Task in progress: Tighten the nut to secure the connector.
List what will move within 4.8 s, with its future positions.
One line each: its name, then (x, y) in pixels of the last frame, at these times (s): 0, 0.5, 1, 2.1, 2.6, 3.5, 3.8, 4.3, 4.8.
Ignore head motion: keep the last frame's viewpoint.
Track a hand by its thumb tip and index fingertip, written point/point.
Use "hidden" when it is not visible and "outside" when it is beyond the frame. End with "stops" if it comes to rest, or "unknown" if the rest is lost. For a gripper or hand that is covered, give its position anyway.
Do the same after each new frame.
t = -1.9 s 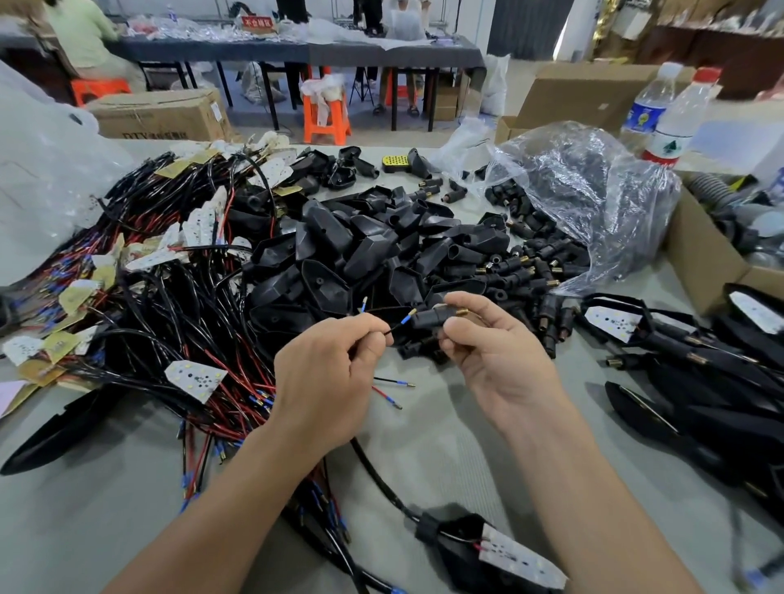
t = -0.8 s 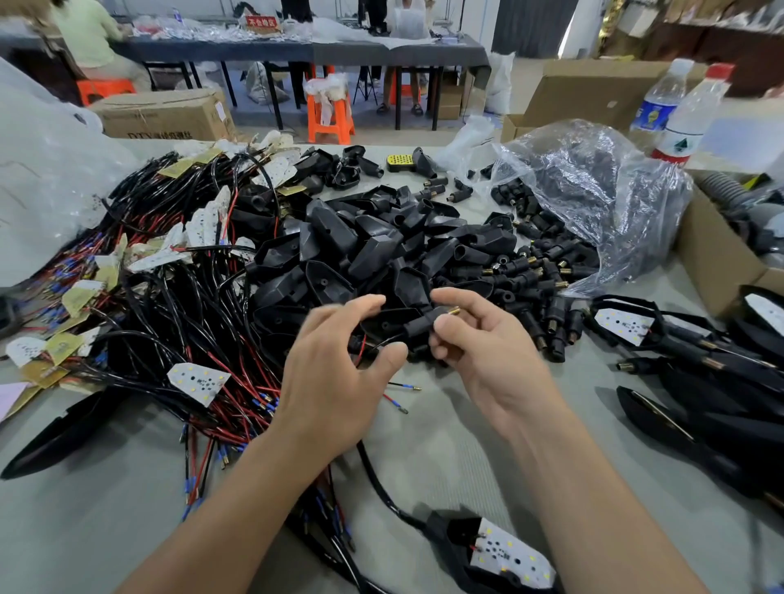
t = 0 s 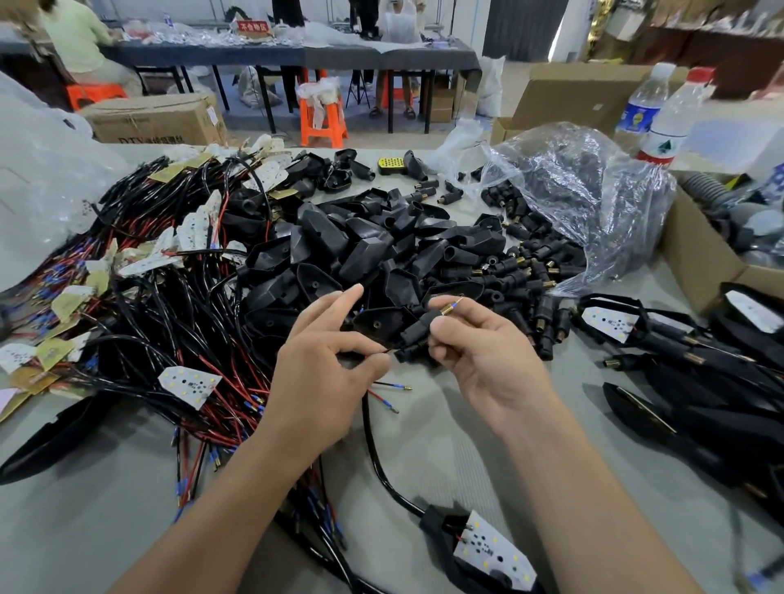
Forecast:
black lamp housing with LED board and cable: (480, 554) (487, 552) (495, 569) (488, 565) (491, 555) (493, 559) (494, 558) (484, 565) (489, 570)
black connector stalk with brass thread: (420, 328) (424, 333) (406, 351) (427, 334) (428, 329) (420, 342) (423, 335) (418, 337) (415, 337)
left hand: (387, 358)/(393, 356) (377, 323)/(373, 309) (381, 341)/(392, 349) (373, 342)/(384, 338) (376, 351)/(377, 359) (370, 344)/(375, 355) (381, 356)/(384, 368) (379, 336)/(381, 333) (380, 350)/(392, 351)
right hand: (426, 329)/(425, 307) (441, 308)/(420, 313) (421, 318)/(398, 324) (450, 306)/(431, 317) (450, 305)/(433, 312) (439, 316)/(421, 326) (443, 312)/(426, 320) (435, 316)/(420, 321) (430, 315)/(419, 322)

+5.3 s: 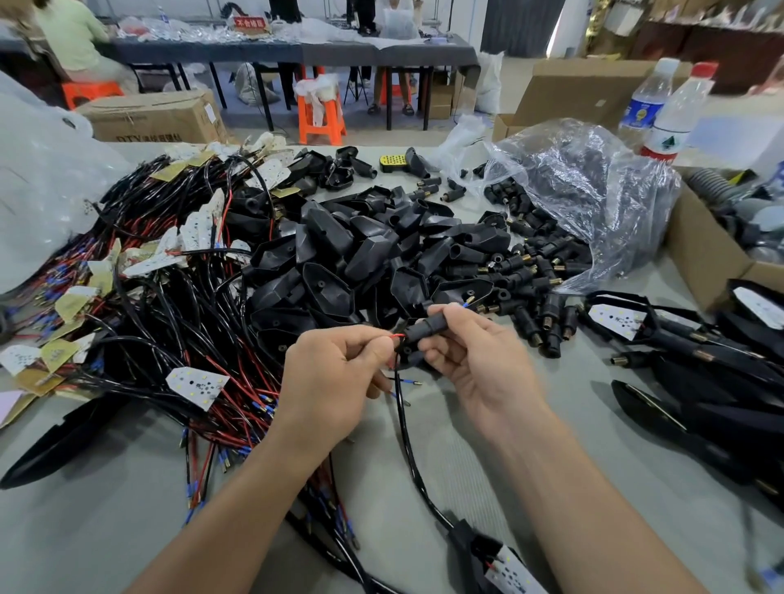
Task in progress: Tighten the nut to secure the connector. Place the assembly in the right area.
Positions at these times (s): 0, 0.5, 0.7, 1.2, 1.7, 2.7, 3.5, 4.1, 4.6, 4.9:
black lamp housing with LED board and cable: (492, 566) (497, 576) (498, 575) (479, 547) (432, 534) (440, 550) (448, 550) (444, 550) (424, 489) (407, 447)
black connector stalk with brass thread: (425, 328) (422, 328) (405, 342) (430, 319) (419, 343) (440, 343) (424, 351) (431, 353) (435, 348) (429, 352)
left hand: (384, 338)/(403, 335) (398, 352)/(403, 335) (397, 367)/(389, 308) (394, 353)/(405, 356) (379, 352)/(386, 354) (407, 361)/(412, 319) (414, 369)/(415, 326) (415, 356)/(422, 377) (426, 361)/(435, 377) (424, 363)/(438, 387)
right hand: (440, 309)/(424, 312) (440, 308)/(419, 312) (420, 318)/(400, 321) (449, 301)/(427, 303) (440, 323)/(422, 336) (447, 299)/(460, 350) (436, 329)/(422, 340) (436, 306)/(428, 332) (478, 244)/(461, 265) (480, 231)/(471, 239)

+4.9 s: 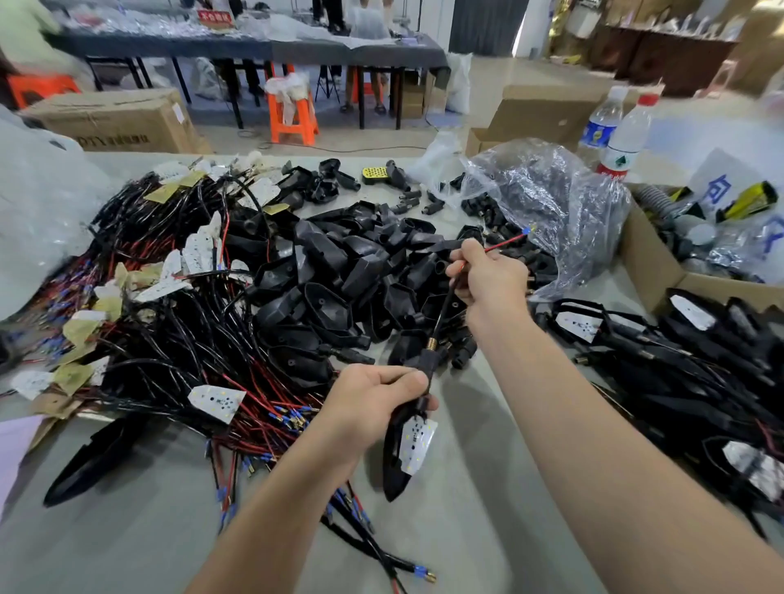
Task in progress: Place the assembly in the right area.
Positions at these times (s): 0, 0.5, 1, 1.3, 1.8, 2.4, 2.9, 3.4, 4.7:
black lamp housing with LED board and cable: (407, 447) (374, 437) (357, 398) (366, 394) (369, 386) (365, 412) (364, 395) (372, 394) (386, 381)
black connector stalk with brass thread: (424, 364) (395, 357) (389, 355) (402, 347) (404, 357) (400, 355) (406, 354) (403, 361) (423, 361)
left hand: (419, 373)/(433, 394) (395, 380)/(408, 374) (371, 423)/(383, 363) (398, 408)/(391, 362) (393, 390)/(407, 371) (366, 378)/(399, 369) (383, 386)/(397, 365) (388, 387)/(401, 357) (369, 383)/(356, 390)
right hand: (462, 252)/(454, 260) (396, 336)/(384, 335) (397, 340)/(390, 326) (409, 352)/(402, 324) (407, 335)/(418, 340) (401, 336)/(412, 338) (391, 312)/(421, 346) (384, 322)/(397, 358) (429, 318)/(424, 359)

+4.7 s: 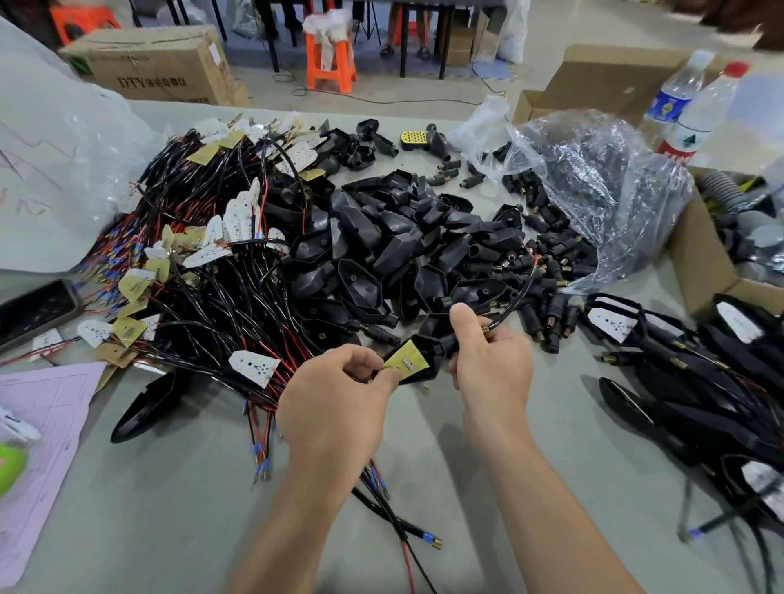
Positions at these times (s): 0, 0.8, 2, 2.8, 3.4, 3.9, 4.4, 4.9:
black lamp housing with LED board and cable: (413, 361) (414, 366) (403, 366) (397, 369) (478, 349) (603, 355) stops
black connector stalk with brass thread: (450, 345) (446, 348) (449, 347) (448, 347) (545, 367) (658, 386) (641, 395) (641, 395)
black plastic lamp housing: hidden hidden hidden hidden hidden (492, 333) (440, 352) (418, 345)
left hand: (397, 361)/(385, 367) (368, 386)/(400, 374) (382, 378)/(400, 350) (389, 379)/(398, 373) (472, 337)/(496, 338) (509, 342)/(528, 333) (418, 345)/(430, 304) (409, 329)/(418, 310)
right hand: (460, 305)/(450, 343) (448, 326)/(471, 365) (452, 321)/(478, 359) (463, 367)/(472, 333) (555, 381)/(562, 370) (658, 383)/(667, 363) (464, 363)/(452, 341) (434, 357)/(421, 344)

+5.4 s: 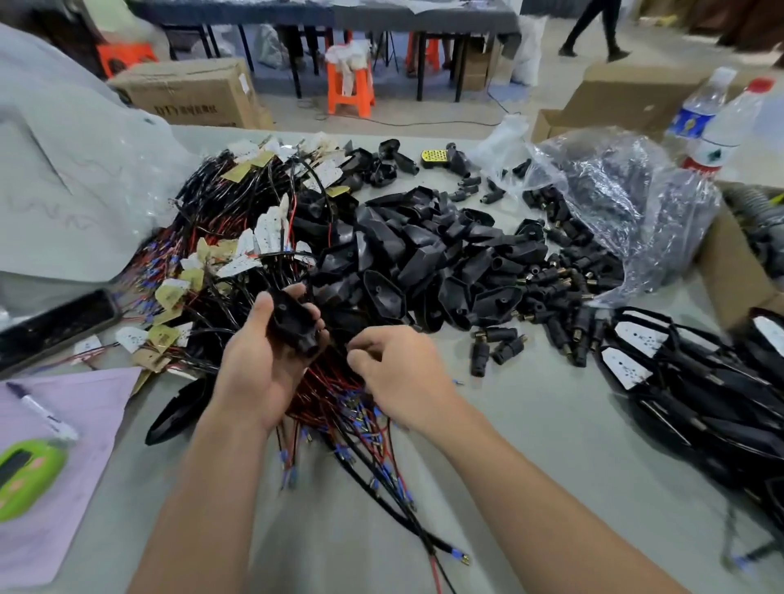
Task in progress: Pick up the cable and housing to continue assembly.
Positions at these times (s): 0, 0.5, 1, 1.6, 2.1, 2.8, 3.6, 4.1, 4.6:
black plastic lamp housing: (294, 323) (272, 331) (335, 322) (421, 341) (442, 351) (420, 345) (448, 341) (461, 339) (476, 328)
black cable with white LED board: (349, 355) (316, 314) (431, 261) (479, 310) (523, 294) (536, 296) (535, 299) (542, 312) (553, 313)
left hand: (264, 297)/(305, 292) (246, 305)/(283, 307) (317, 281)/(350, 297) (417, 312)/(445, 320) (455, 381)/(474, 348) (415, 319)/(448, 336) (463, 335)/(452, 326) (451, 355)/(477, 330) (443, 346)/(442, 324)
right hand: (351, 352)/(347, 356) (320, 321)/(331, 330) (430, 265)/(415, 271) (468, 324)/(456, 315) (507, 303)/(497, 298) (503, 306)/(506, 311) (494, 313)/(496, 313) (477, 330)/(478, 323) (491, 315)/(494, 315)

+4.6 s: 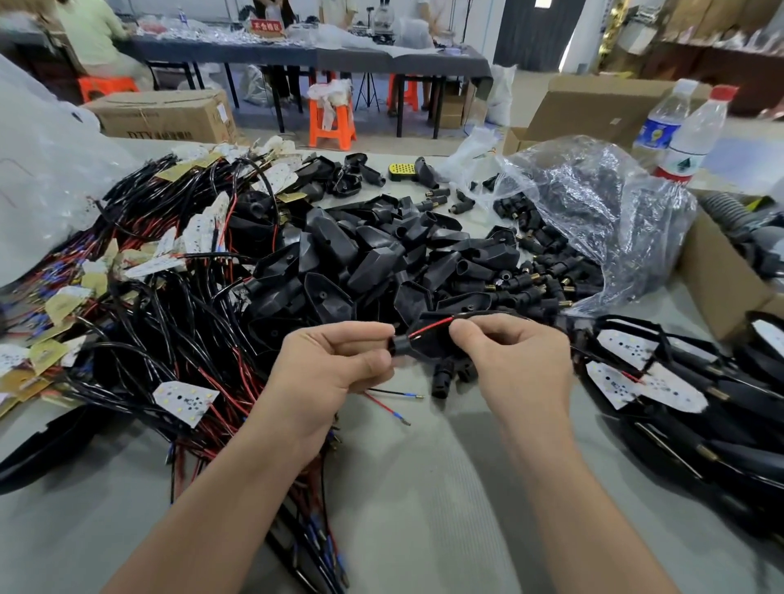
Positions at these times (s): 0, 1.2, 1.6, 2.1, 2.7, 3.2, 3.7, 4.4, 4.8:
black plastic lamp housing: (435, 337) (478, 318) (456, 321) (437, 336) (442, 350) (435, 345) (457, 344) (454, 383) (356, 537)
black cable with white LED board: (527, 316) (370, 328) (415, 315) (385, 341) (393, 351) (386, 358) (394, 356) (338, 313) (383, 393)
left hand: (393, 359)/(393, 331) (280, 326)/(311, 321) (402, 362)/(394, 289) (414, 351)/(407, 323) (413, 359)/(414, 322) (431, 355)/(420, 318) (420, 358)/(426, 327) (304, 286)/(328, 283) (394, 327)/(417, 350)
right hand: (454, 322)/(457, 321) (499, 323)/(507, 298) (453, 341)/(462, 308) (470, 319)/(465, 311) (449, 323)/(445, 321) (432, 327)/(425, 326) (463, 328)/(468, 320) (461, 377)/(450, 359) (433, 322)/(415, 330)

